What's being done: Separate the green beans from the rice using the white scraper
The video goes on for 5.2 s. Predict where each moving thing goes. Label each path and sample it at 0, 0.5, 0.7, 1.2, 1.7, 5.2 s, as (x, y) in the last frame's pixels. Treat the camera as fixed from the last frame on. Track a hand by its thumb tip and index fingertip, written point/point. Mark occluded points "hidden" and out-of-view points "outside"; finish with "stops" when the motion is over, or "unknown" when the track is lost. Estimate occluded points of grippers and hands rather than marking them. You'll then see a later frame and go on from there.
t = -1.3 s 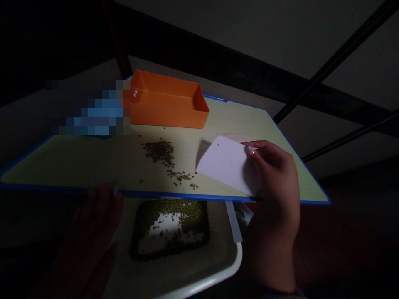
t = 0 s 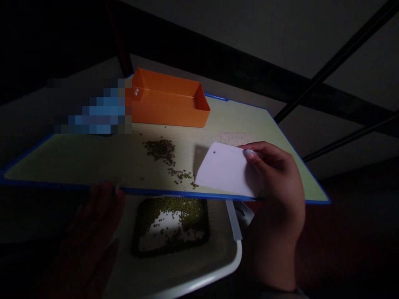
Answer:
white plastic scraper: (226, 169) (221, 168) (218, 168) (216, 171) (217, 171) (228, 163)
small cluster of green beans: (185, 177) (184, 177) (182, 178) (181, 178) (181, 178) (179, 170)
right hand: (245, 153)/(241, 151) (241, 152)/(236, 150) (238, 153)/(233, 150) (235, 154)/(229, 152) (236, 155)/(230, 153) (251, 185)/(240, 180)

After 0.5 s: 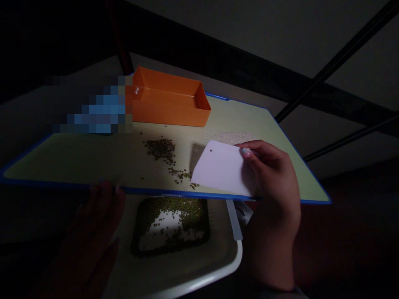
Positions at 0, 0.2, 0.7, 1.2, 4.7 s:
white plastic scraper: (221, 168) (218, 167) (217, 170) (217, 171) (228, 162)
small cluster of green beans: (185, 177) (183, 177) (182, 178) (181, 177) (179, 169)
right hand: (242, 152)/(237, 149) (239, 152)/(233, 149) (236, 153)/(230, 151) (237, 154)/(231, 152) (252, 185)/(241, 180)

